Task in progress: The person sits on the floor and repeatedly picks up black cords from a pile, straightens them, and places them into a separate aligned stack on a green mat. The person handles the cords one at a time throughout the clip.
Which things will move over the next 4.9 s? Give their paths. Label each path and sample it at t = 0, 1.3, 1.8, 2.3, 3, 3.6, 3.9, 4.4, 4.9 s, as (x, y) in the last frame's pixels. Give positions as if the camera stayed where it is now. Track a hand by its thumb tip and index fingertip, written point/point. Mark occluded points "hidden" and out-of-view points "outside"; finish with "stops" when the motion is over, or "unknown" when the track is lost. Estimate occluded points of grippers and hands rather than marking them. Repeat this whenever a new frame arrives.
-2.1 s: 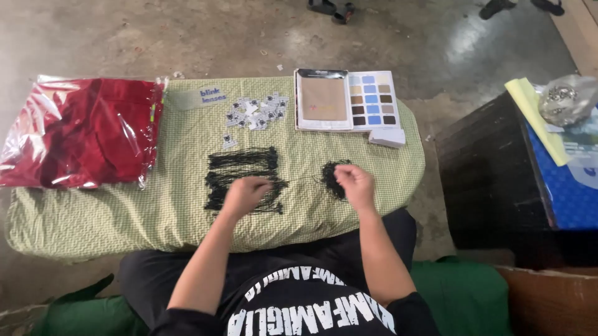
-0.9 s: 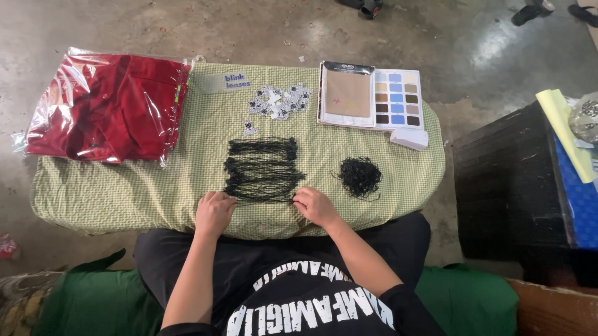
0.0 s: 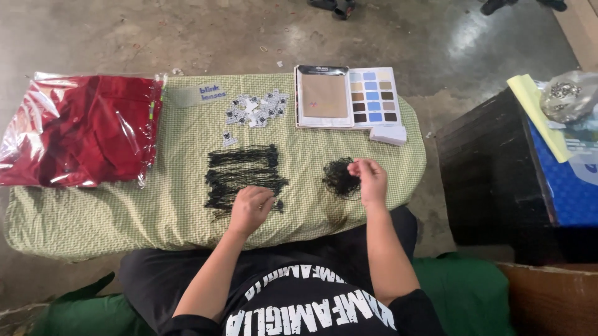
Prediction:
black cord: (344, 174) (302, 197) (305, 195) (310, 186) (270, 204) (250, 209) (251, 210) hidden hidden
left hand: (274, 198)/(274, 196) (308, 202)/(310, 191) (298, 199)/(298, 192) (290, 199)/(295, 190) (245, 211)/(246, 207) (219, 212)/(217, 210) (221, 215)/(218, 213) (225, 203)/(222, 200) (302, 194)/(303, 189)
right hand: (360, 161)/(354, 160) (302, 198)/(300, 199) (311, 202)/(309, 201) (327, 181)/(328, 175) (298, 200)/(292, 201) (279, 204)/(279, 204) (277, 206)/(280, 206) (318, 189)/(322, 183) (363, 166)/(361, 170)

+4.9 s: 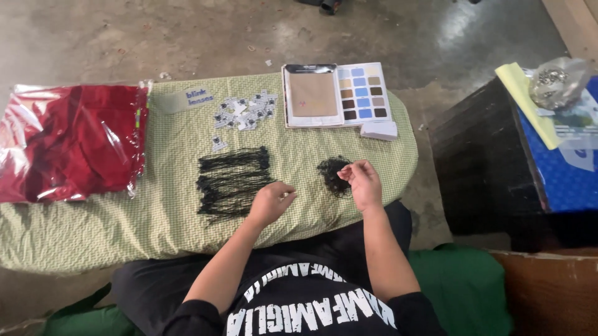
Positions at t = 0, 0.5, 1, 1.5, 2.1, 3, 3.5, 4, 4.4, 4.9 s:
black cord: (338, 172) (357, 170) (361, 163) (364, 169) (317, 174) (323, 172) (304, 172) (287, 177) (281, 170) (293, 165)
tangled pile of black cords: (335, 175) (337, 181) (329, 178) (328, 178) (324, 179) (348, 186) (348, 178) stops
left hand: (294, 195)/(294, 190) (333, 185)/(328, 162) (318, 170)/(314, 161) (348, 176)/(347, 175) (310, 205)/(308, 202) (307, 172)/(306, 159) (305, 181)/(307, 160) (287, 205)/(287, 205) (280, 198)/(273, 188) (290, 192)/(289, 189)
right hand: (353, 164)/(352, 168) (376, 161)/(372, 164) (414, 162)/(408, 160) (403, 162)/(398, 163) (322, 142)/(324, 139) (342, 169)/(336, 164) (304, 173)/(303, 169) (289, 153)/(292, 152) (285, 149)/(284, 145) (297, 146)/(295, 140)

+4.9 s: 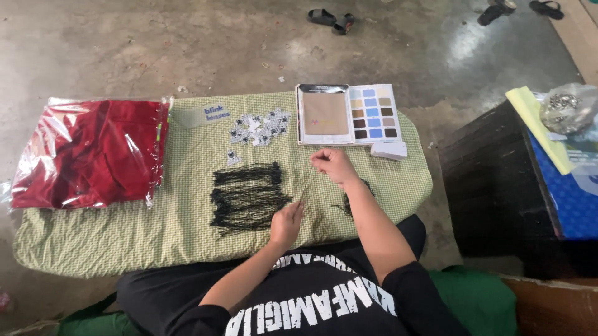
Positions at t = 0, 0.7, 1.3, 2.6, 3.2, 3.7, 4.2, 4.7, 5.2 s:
black cord: (306, 182) (299, 186) (295, 187) (300, 189) stops
black cord: hidden hidden hidden (362, 194) (355, 187) (357, 191) (366, 191) (311, 194) (303, 187)
left hand: (301, 207)/(301, 203) (298, 223)/(299, 226) (304, 226)/(300, 229) (359, 205)/(357, 192) (343, 189)/(342, 187) (358, 192)/(361, 189) (337, 206)/(337, 204) (298, 225)/(295, 229) (306, 221)/(305, 222)
right hand: (311, 163)/(309, 158) (299, 158)/(300, 154) (292, 164)/(290, 162) (367, 194)/(362, 189) (372, 198)/(366, 189) (361, 193)/(356, 189) (398, 172)/(397, 171) (319, 165)/(320, 161) (302, 161)/(301, 160)

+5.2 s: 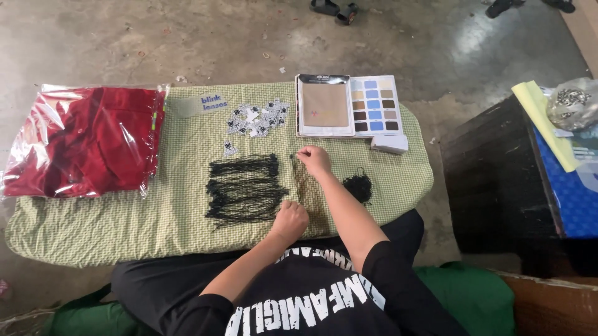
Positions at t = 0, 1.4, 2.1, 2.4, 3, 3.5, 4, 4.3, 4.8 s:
black cord: hidden hidden (356, 187) (355, 189) (352, 195) (349, 203) (341, 201) (339, 197) (330, 200)
left hand: (302, 215)/(301, 216) (322, 211)/(323, 205) (338, 199)/(337, 189) (338, 200)/(338, 190) (336, 197)/(335, 194) (339, 185)/(351, 194) (341, 185)/(346, 180) (335, 197)/(337, 193) (329, 203)/(322, 177)
right hand: (298, 154)/(298, 153) (338, 188)/(339, 188) (373, 178)/(372, 181) (386, 173)/(384, 176) (381, 176)/(380, 182) (351, 210)/(351, 211) (335, 215)/(334, 214) (343, 194)/(343, 195) (333, 200)/(331, 203)

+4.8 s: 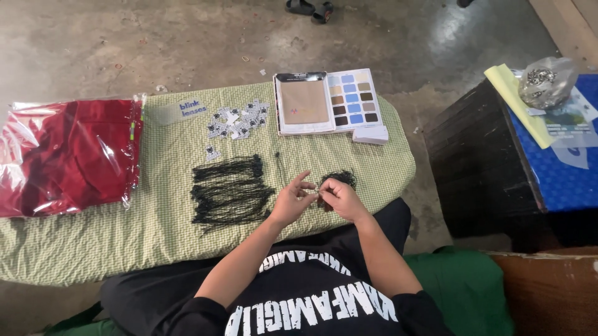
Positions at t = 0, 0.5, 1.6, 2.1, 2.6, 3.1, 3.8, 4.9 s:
black cord: (317, 192) (308, 188) (286, 174) stops
left hand: (316, 196)/(308, 171) (303, 189)/(302, 188) (290, 200)/(288, 200) (290, 207)/(289, 213) (291, 211)/(290, 216) (291, 212)/(291, 218) (308, 208)/(302, 213) (339, 175)/(341, 173)
right hand: (320, 193)/(318, 195) (315, 190)/(314, 192) (288, 153)/(287, 158) (283, 153)/(282, 144) (284, 155)/(285, 154) (282, 152)/(283, 154) (327, 183)/(328, 179) (350, 174)/(347, 175)

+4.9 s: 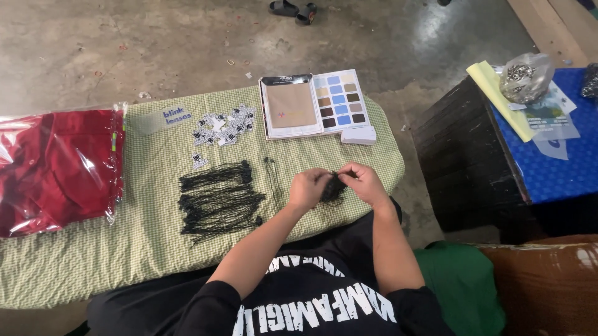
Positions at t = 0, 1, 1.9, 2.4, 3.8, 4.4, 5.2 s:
black cord: (335, 175) (326, 173) (340, 166) (337, 171) (293, 183) (280, 183) (278, 182)
left hand: (329, 177)/(330, 174) (322, 186)/(319, 166) (336, 191)/(329, 166) (321, 183)/(318, 183) (286, 216)/(284, 214) (286, 216)/(286, 221) (286, 215)/(287, 220)
right hand: (339, 175)/(337, 176) (327, 173)/(323, 172) (348, 151)/(345, 146) (358, 145)/(354, 140) (298, 153)/(300, 146) (278, 158)/(277, 155) (273, 160)/(273, 155)

